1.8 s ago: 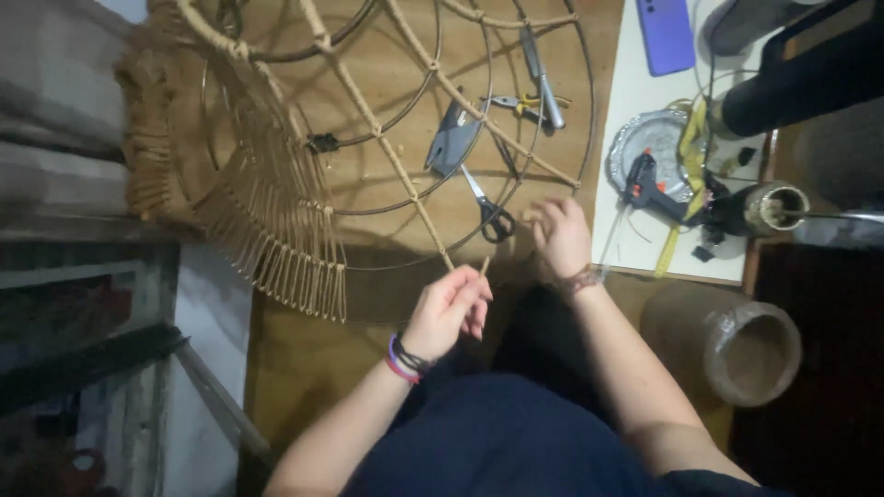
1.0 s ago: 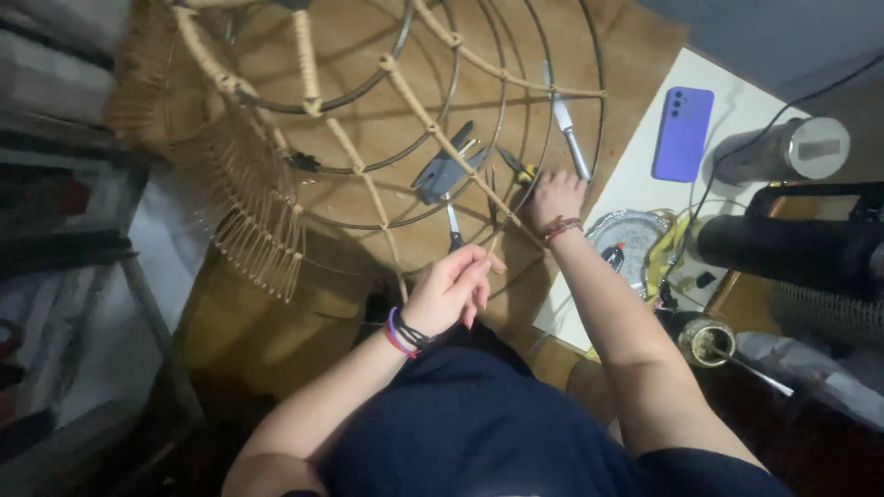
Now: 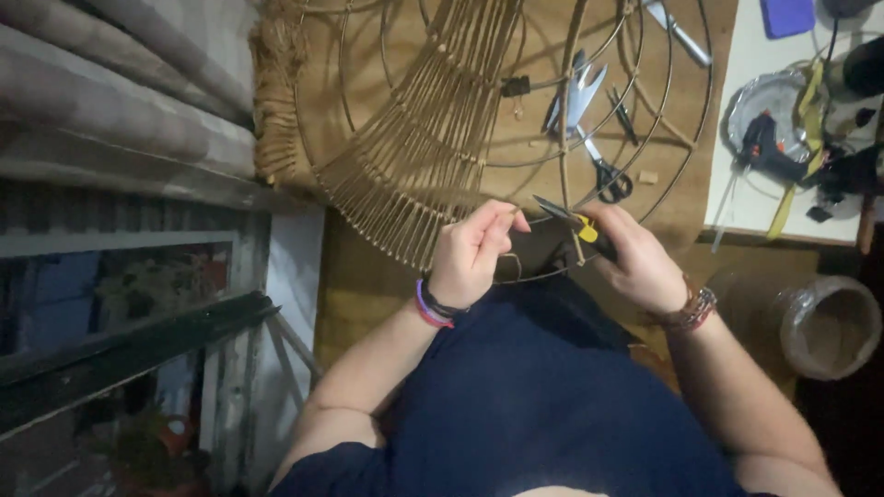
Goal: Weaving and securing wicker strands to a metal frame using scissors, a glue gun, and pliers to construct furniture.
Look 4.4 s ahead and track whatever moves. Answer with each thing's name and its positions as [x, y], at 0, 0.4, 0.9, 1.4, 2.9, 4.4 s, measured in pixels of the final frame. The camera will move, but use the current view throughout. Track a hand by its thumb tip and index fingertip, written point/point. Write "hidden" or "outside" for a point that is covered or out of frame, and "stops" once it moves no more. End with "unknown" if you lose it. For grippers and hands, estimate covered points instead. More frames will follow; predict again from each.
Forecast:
yellow and black pliers: [580, 225] [567, 232] [559, 226] [570, 206] [564, 178] [554, 175]
short wicker strand: [514, 260] [523, 226] [511, 217] [521, 201] [451, 59] [451, 80]
left hand: [506, 216]/[526, 230] [525, 231]/[535, 233] [516, 232]/[519, 233] [524, 217]/[528, 214] [449, 69]/[457, 59] [439, 78]/[461, 66]
right hand: [601, 259]/[576, 207] [588, 248]/[579, 227] [575, 243]/[572, 220] [589, 222]/[583, 199] [558, 211]/[546, 188] [558, 215]/[549, 180]

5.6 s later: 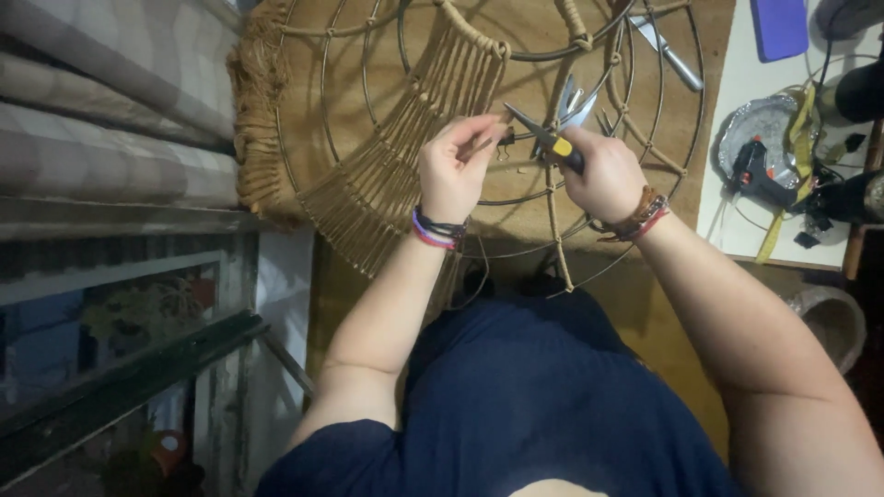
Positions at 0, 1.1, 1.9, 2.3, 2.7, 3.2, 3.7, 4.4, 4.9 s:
yellow and black pliers: [555, 144] [558, 135] [558, 138] [549, 137] [594, 182] [679, 164] [670, 141] [635, 132] [635, 132]
short wicker strand: [500, 131] [504, 134] [507, 133] [500, 130] [501, 268] hidden hidden hidden hidden
long wicker strand: hidden hidden hidden hidden hidden hidden [463, 167] [475, 151] [475, 139]
left hand: [500, 131]/[502, 123] [513, 135]/[511, 143] [510, 145]/[510, 141] [499, 145]/[503, 136] [512, 150]/[506, 110] [636, 217]/[664, 189] [440, 186]/[457, 171] [444, 105]/[462, 98] [512, 217]/[524, 193]
right hand: [569, 166]/[562, 146] [587, 137]/[586, 127] [596, 145]/[591, 133] [580, 148]/[576, 135] [601, 202]/[606, 178] [679, 193]/[702, 180] [669, 151]/[680, 130] [474, 168]/[481, 157] [532, 230]/[533, 239]

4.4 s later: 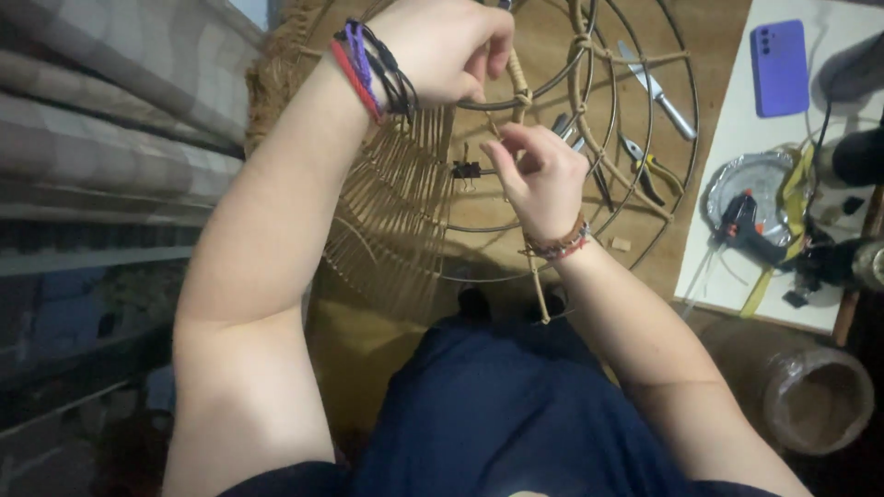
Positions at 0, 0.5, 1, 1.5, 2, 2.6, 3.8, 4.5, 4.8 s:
black hot glue gun: [746, 228] [746, 228] [746, 228] [746, 228] [710, 159] [824, 171] [735, 232] [636, 234] [598, 236]
long wicker strand: [493, 127] [492, 116] [517, 137] [518, 141] [512, 132] [530, 131] [567, 150] [589, 110] [589, 108]
left hand: [467, 74]/[487, 69] [523, 199]/[537, 176] [574, 196]/[576, 197] [582, 188]/[585, 187] [580, 193]/[583, 193] [599, 196]/[596, 201] [629, 195]/[629, 200] [660, 213]/[606, 188] [624, 208]/[593, 206]
right hand: [490, 144]/[499, 134] [538, 216]/[537, 226] [648, 218]/[649, 208] [701, 186]/[699, 176] [694, 190]/[703, 174] [777, 204]/[769, 197] [727, 263]/[758, 236] [619, 259]/[670, 249] [594, 262]/[622, 239]

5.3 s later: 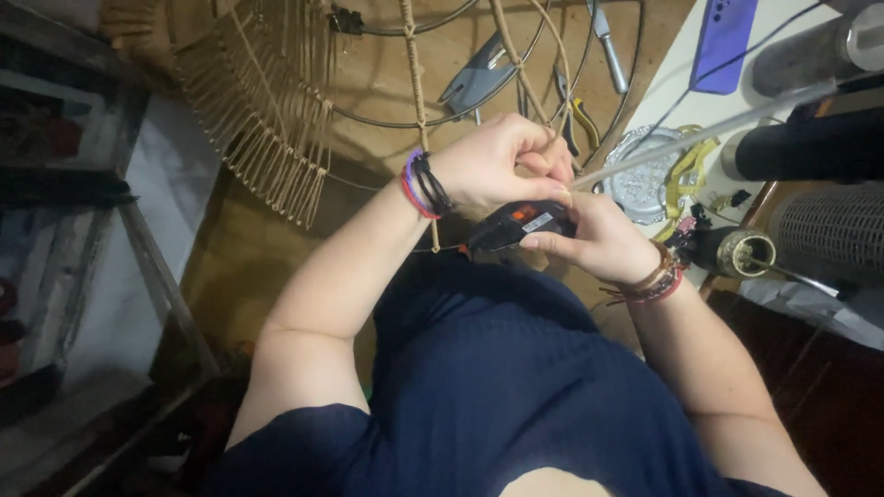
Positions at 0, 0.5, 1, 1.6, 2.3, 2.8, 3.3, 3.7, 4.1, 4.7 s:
black hot glue gun: [525, 225] [576, 228] [655, 236] [656, 247] [652, 245] [652, 244] [649, 251] [645, 252] [615, 246] [616, 178]
long wicker strand: [559, 55] [539, 53] [524, 88] [519, 99] [525, 106] [525, 108] [526, 108] [516, 109] [496, 109] [464, 64]
left hand: [564, 195]/[513, 177] [535, 125]/[533, 167] [552, 168]/[552, 173] [561, 174]/[550, 175] [569, 179]/[554, 179] [566, 182]/[553, 182] [564, 182]/[550, 184] [562, 179]/[545, 183] [555, 177]/[539, 178] [534, 166]/[522, 168]
right hand: [527, 251]/[548, 236] [577, 257]/[587, 228] [643, 261]/[659, 240] [653, 268]/[671, 244] [652, 264]/[665, 245] [653, 264]/[666, 249] [650, 269]/[664, 253] [645, 270]/[659, 251] [607, 260]/[638, 243] [616, 196]/[626, 186]

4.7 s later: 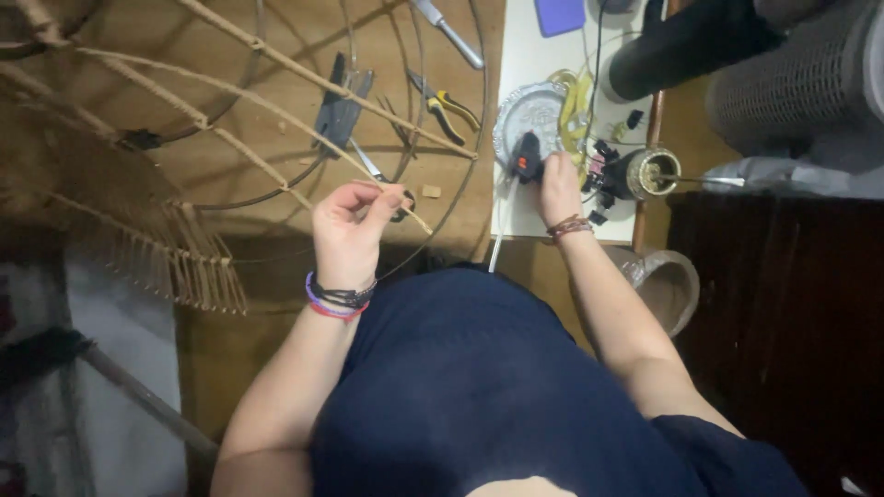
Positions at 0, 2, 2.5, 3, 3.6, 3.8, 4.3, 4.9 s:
black hot glue gun: [529, 159] [569, 175] stops
short wicker strand: hidden hidden [292, 132] [305, 166] [311, 170] stops
long wicker strand: [297, 124] [366, 187] [347, 115] [328, 141] [322, 145] stops
right hand: [541, 173]/[546, 161] [373, 213]/[371, 206] [349, 140]/[347, 130] [337, 128]/[339, 121] [329, 135]/[328, 129] [329, 137]/[328, 132] [327, 139]/[326, 135] [331, 145]/[329, 136]

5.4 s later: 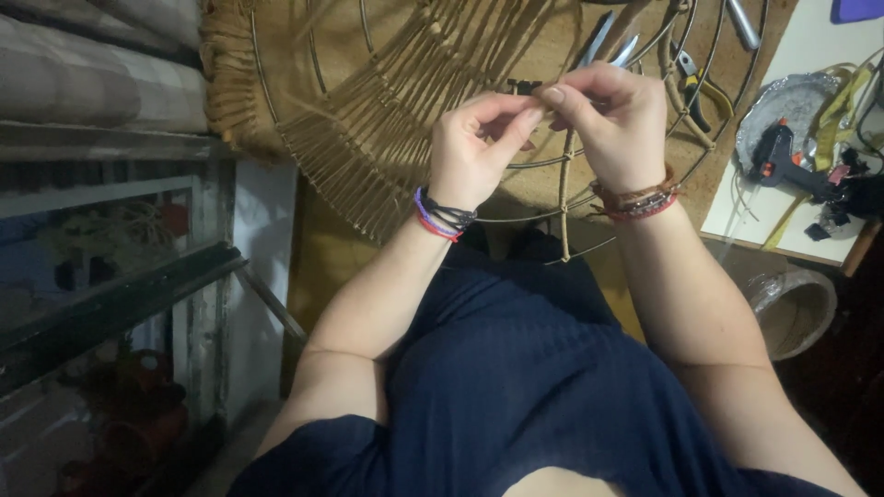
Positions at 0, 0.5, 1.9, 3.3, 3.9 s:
yellow and black pliers: [695, 87] [695, 87] [695, 87] [650, 146] [616, 132]
long wicker strand: [559, 83] [562, 78] outside outside outside
left hand: [537, 120]/[537, 111] [540, 120]/[542, 113] [536, 100]/[531, 100] [541, 102]/[535, 104] [554, 117]/[548, 117]
right hand: [551, 93]/[551, 91] [552, 94]/[551, 91] [655, 142]/[652, 157] [675, 168]/[670, 134] [640, 167]/[640, 123]

